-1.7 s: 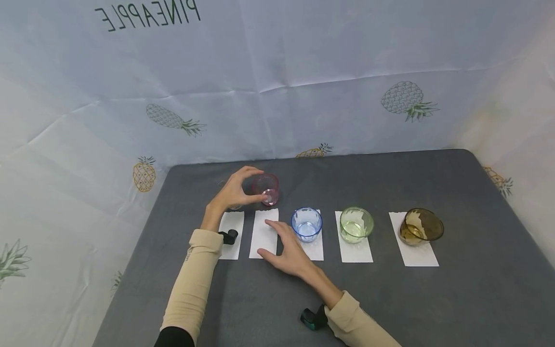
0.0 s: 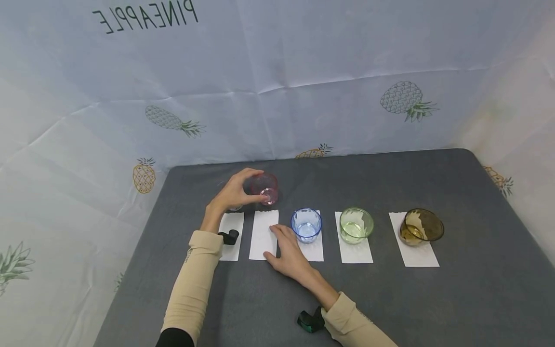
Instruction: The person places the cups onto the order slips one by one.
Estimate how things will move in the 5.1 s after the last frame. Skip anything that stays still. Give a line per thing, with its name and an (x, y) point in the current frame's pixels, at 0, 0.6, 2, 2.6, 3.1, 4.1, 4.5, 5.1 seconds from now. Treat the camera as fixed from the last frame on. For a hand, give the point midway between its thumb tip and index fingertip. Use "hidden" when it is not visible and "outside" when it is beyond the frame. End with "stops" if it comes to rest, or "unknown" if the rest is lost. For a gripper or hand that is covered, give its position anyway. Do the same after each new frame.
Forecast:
pink glass cup: (265, 189) (266, 186) (261, 196) (257, 203) (254, 209) (256, 219) (257, 223) (258, 226)
left hand: (264, 187) (264, 186) (259, 197) (254, 205) (252, 211) (255, 220) (256, 224) (258, 226)

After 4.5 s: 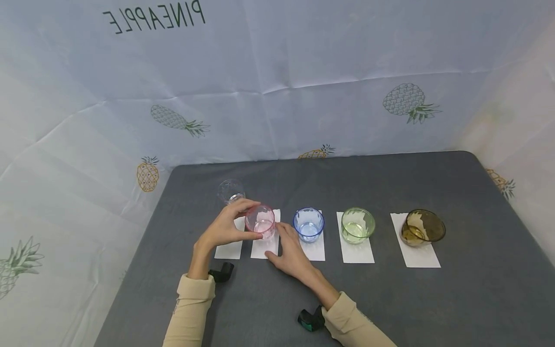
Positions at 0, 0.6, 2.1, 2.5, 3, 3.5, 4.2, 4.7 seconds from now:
left hand: (259, 223) (261, 225) (255, 224) (249, 222) (228, 204) (220, 195) stops
right hand: (269, 241) (269, 239) (266, 232) (261, 233) (252, 232) (234, 238) (221, 254) (227, 256)

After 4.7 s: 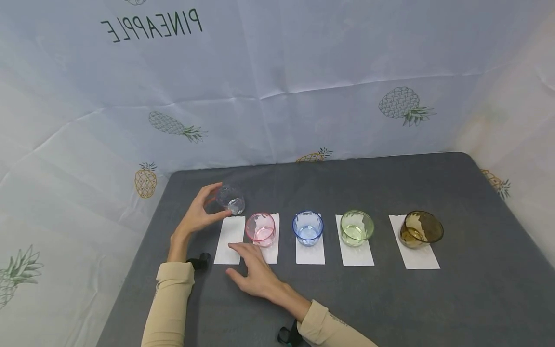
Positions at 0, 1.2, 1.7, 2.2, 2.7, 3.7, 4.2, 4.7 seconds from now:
clear glass cup: (231, 200) (231, 200) (230, 199) (230, 199) (228, 199) (223, 210) (221, 217) (222, 224)
left hand: (222, 200) (225, 196) (228, 197) (228, 196) (225, 197) (220, 210) (219, 218) (220, 224)

